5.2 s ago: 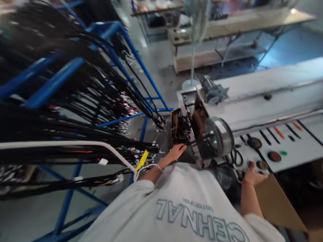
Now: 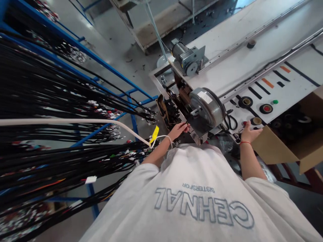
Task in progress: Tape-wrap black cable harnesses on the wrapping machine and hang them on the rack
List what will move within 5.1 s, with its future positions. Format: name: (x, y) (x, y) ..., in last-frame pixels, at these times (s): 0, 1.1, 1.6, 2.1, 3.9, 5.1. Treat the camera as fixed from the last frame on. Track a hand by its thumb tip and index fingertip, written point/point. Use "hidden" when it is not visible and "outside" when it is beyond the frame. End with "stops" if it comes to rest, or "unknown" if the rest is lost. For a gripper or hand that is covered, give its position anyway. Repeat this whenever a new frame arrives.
black cable harness: (187, 124) (185, 127) (190, 120) (188, 123) (191, 113) (188, 105)
left hand: (189, 125)/(189, 127) (184, 128)/(186, 135) (191, 119)/(191, 126) (189, 130)/(187, 133) (199, 113)/(195, 118) (188, 105)/(184, 110)

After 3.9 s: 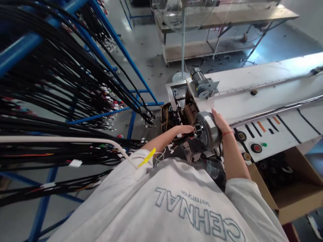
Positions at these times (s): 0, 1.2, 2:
black cable harness: (193, 130) (192, 123) (189, 130)
left hand: (199, 133)/(194, 136) (192, 123)/(187, 126) (182, 132)/(189, 128)
right hand: (212, 109)/(209, 114) (220, 155)/(220, 163) (192, 127)/(194, 129)

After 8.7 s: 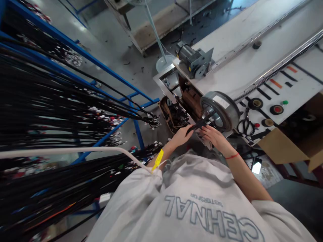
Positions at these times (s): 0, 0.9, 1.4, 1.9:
black cable harness: (195, 127) (204, 131) (193, 136) (203, 132)
left hand: (194, 131)/(195, 126) (209, 129)/(207, 134) (194, 142)/(193, 145) (201, 129)/(201, 135)

